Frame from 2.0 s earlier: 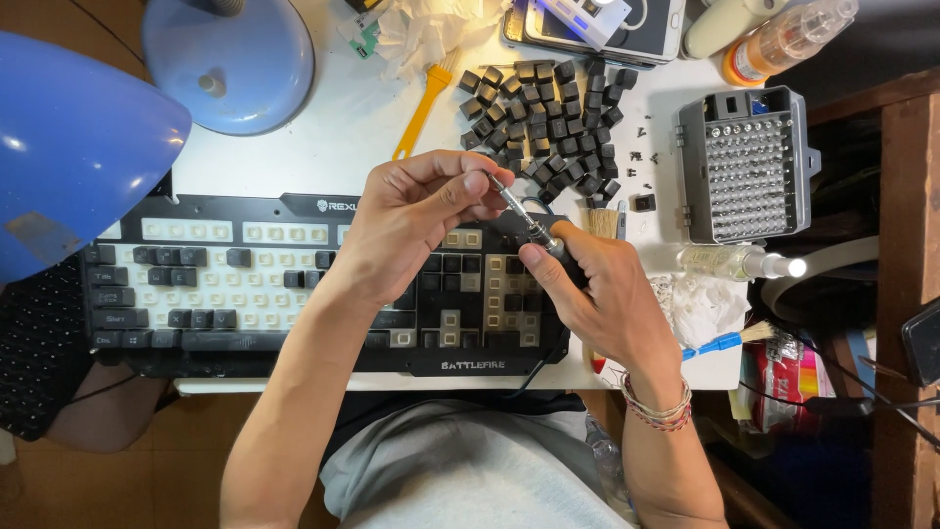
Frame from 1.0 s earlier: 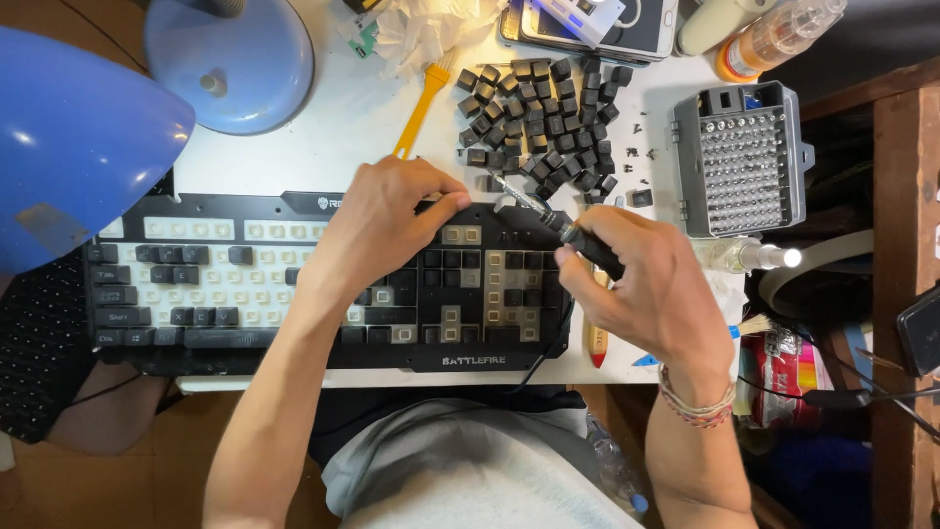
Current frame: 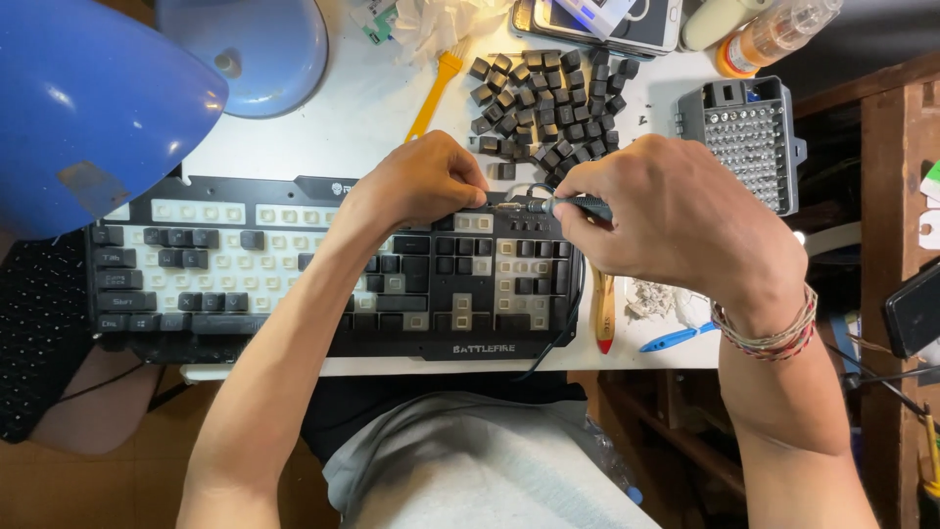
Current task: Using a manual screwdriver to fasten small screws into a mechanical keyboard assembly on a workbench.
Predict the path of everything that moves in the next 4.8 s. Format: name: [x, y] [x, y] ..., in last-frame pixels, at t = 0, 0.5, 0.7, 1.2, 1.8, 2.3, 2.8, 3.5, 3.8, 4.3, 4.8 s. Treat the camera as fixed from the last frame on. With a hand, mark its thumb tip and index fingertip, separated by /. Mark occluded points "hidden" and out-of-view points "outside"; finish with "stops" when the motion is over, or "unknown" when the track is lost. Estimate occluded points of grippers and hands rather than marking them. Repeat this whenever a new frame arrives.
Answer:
precision screwdriver with dark handle: [562, 207] [551, 202] [533, 196] [513, 197] [497, 206] hidden hidden hidden hidden hidden hidden
left hand: [477, 195]/[481, 208] [480, 197]/[482, 207] [480, 194]/[480, 205] [473, 195]/[480, 209] [486, 194]/[446, 203] [489, 193]/[465, 178] [499, 195]/[450, 177] [497, 194]/[501, 200] [495, 199]/[450, 179] [487, 198]/[460, 195] [474, 188]/[456, 185]
right hand: [565, 203]/[579, 220] [560, 196]/[621, 224] [560, 193]/[605, 209] [563, 179]/[566, 204] [541, 195]/[562, 218] [527, 185]/[540, 223] [544, 171]/[562, 224] [547, 171]/[560, 206] [545, 192]/[547, 223] [529, 184]/[527, 233] [531, 199]/[526, 228]

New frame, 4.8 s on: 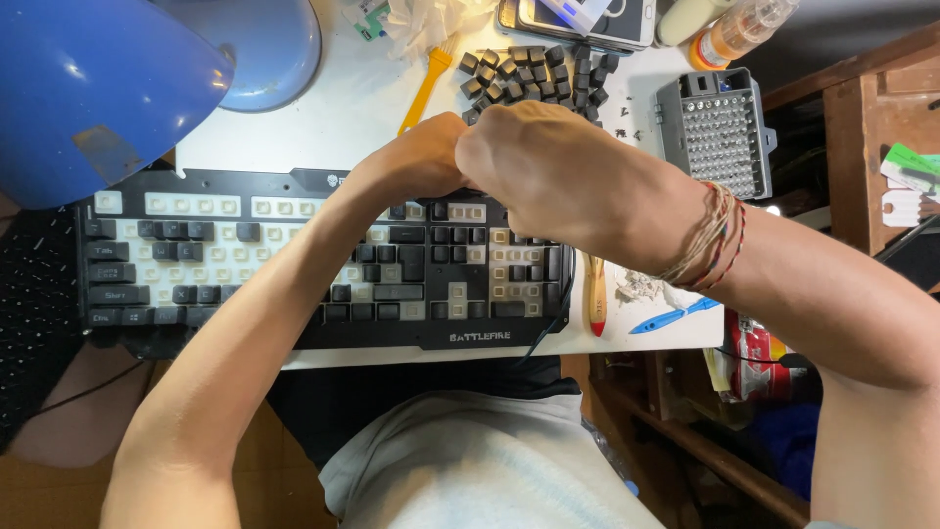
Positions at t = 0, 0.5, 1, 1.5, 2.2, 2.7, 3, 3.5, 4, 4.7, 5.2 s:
left hand: [469, 176]/[452, 172] [492, 179]/[446, 161] [496, 179]/[445, 168] [496, 210]/[507, 157] [562, 237]/[556, 170] [526, 226]/[479, 148] [469, 202]/[468, 176] [497, 191]/[484, 147] [548, 196]/[528, 119] [596, 223]/[560, 144] [495, 186]/[481, 185]
right hand: [528, 177]/[525, 202] [465, 165]/[539, 208] [517, 165]/[545, 210] [445, 100]/[471, 120] [419, 147]/[438, 121] [407, 119]/[434, 78] [402, 148]/[416, 111] [416, 175]/[424, 135] [464, 160]/[458, 125] [442, 178]/[429, 139] [437, 187]/[422, 146]

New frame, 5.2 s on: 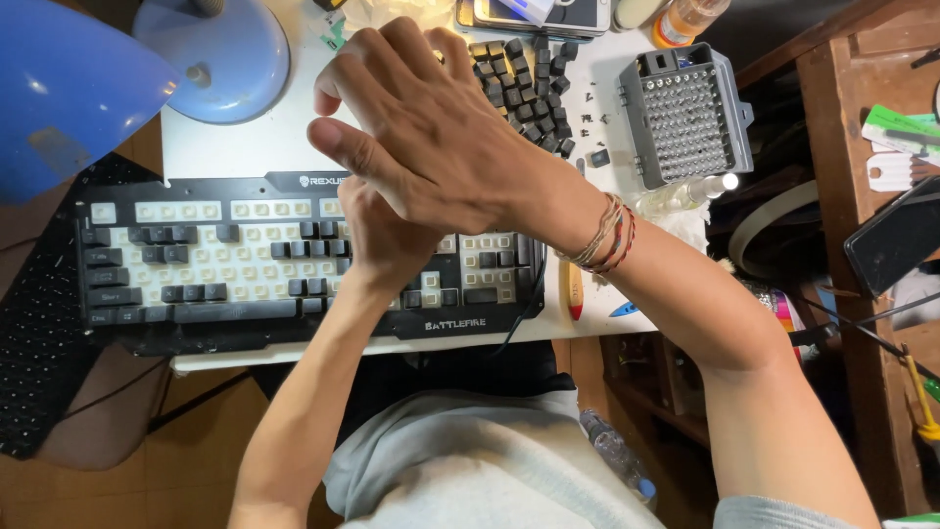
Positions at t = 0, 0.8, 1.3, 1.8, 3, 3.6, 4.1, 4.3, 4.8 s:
precision screwdriver with dark handle: hidden hidden hidden hidden [467, 178] [530, 175] [513, 187] [507, 184] hidden
left hand: [449, 167]/[434, 167] [434, 163]/[422, 151] [413, 177]/[412, 184] [398, 183]/[397, 177] [401, 190]/[426, 173] [422, 198]/[441, 175] [418, 186]/[423, 164] [417, 187]/[422, 165] [413, 198]/[417, 177]
right hand: [324, 141]/[341, 119] [319, 147]/[342, 121] [342, 122]/[363, 95] [350, 130]/[382, 113] [499, 161]/[523, 160] [536, 173]/[543, 185] [510, 191]/[513, 191] [505, 188]/[507, 190] [449, 149]/[457, 190]

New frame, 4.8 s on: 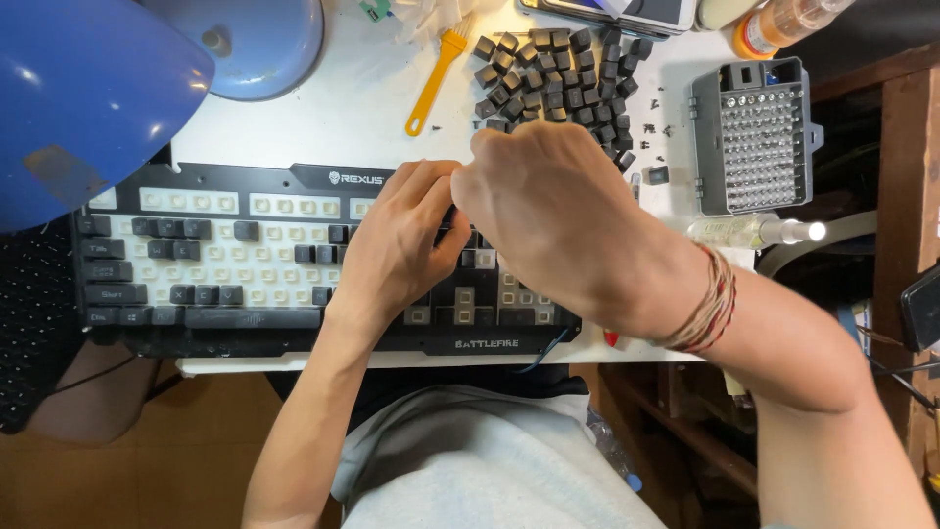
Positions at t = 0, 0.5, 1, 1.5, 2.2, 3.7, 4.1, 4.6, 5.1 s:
precision screwdriver with dark handle: hidden hidden hidden hidden hidden [505, 203] [535, 207] [575, 212] [607, 229]
left hand: [456, 212]/[464, 191] [462, 208]/[462, 202] [461, 207]/[460, 204] [463, 208]/[461, 205] [449, 206]/[468, 186] [491, 198]/[484, 180] [467, 181]/[463, 199] [468, 175]/[468, 206] [481, 166]/[465, 200]
right hand: [516, 175]/[525, 230] [500, 143]/[534, 215] [499, 157]/[538, 219] [534, 171]/[535, 209] [559, 182]/[525, 213] [574, 176]/[530, 200] [576, 191]/[522, 213] [622, 213]/[599, 208] [636, 238]/[627, 223]

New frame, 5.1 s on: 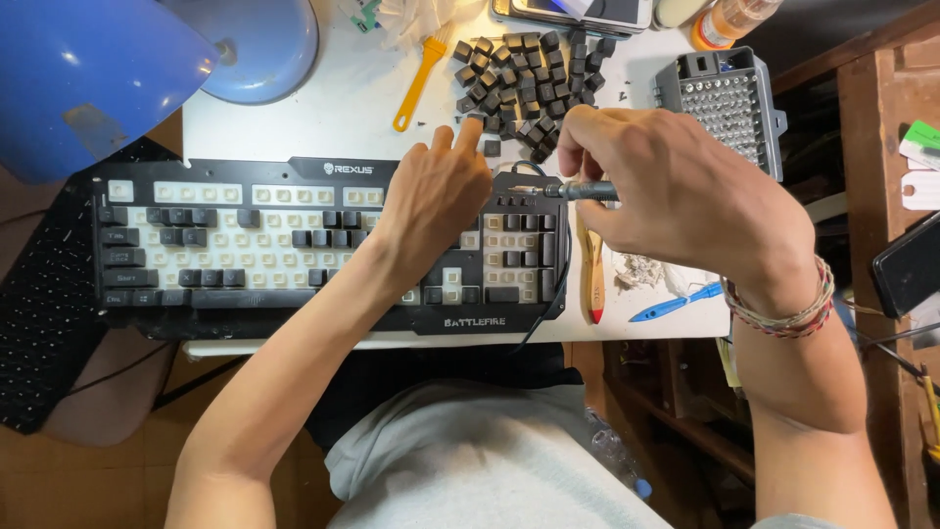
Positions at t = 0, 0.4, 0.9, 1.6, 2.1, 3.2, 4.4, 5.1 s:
precision screwdriver with dark handle: [576, 191] [590, 225] [587, 259] [591, 291] [589, 301] [514, 266] hidden [552, 232]
left hand: [467, 156]/[454, 188] [459, 174]/[467, 162] [502, 217]/[498, 204] [510, 263]/[506, 255] [494, 279]/[498, 265] [412, 250]/[414, 223] [414, 251]/[416, 221] [484, 264]/[468, 233]
right hand: [603, 198]/[593, 184] [596, 239]/[608, 223] [597, 274]/[602, 253] [595, 308]/[607, 289] [586, 317]/[592, 313] [520, 260]/[558, 290] [493, 274]/[512, 270] [539, 231]/[603, 244]

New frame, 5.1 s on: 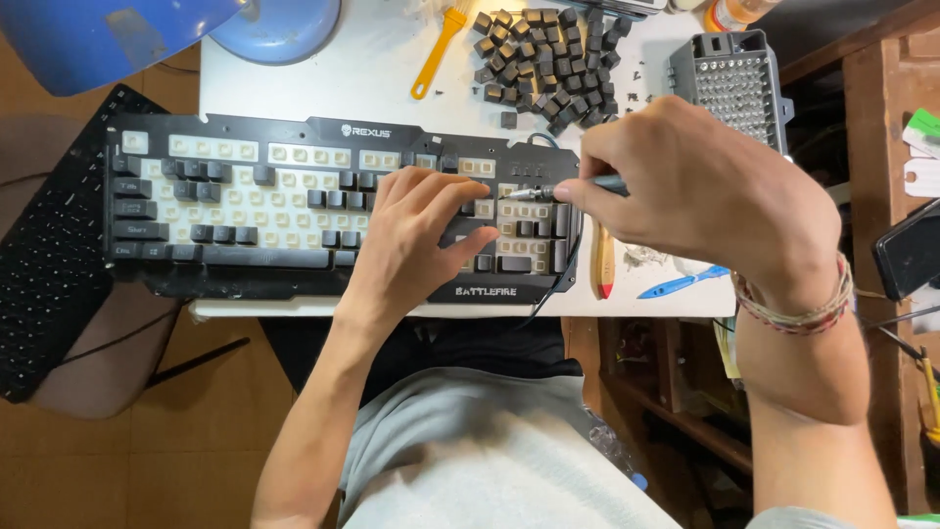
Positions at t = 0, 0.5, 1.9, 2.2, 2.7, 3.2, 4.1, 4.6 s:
precision screwdriver with dark handle: [567, 191] [651, 203] [544, 124] [548, 117] [561, 117] [568, 115] [559, 109] [499, 72]
left hand: [495, 229]/[481, 195] [570, 168]/[573, 171] [421, 87]/[427, 72] [438, 87]/[447, 70] [469, 102]/[461, 80] [474, 99]/[475, 68] [446, 87]/[471, 75] [378, 20]/[376, 13]
right hand: [554, 189]/[617, 204] [661, 210]/[660, 218] [553, 148]/[536, 140] [557, 144]/[542, 138] [572, 140]/[556, 135] [578, 138]/[562, 133] [569, 137]/[553, 129] [506, 86]/[485, 79]

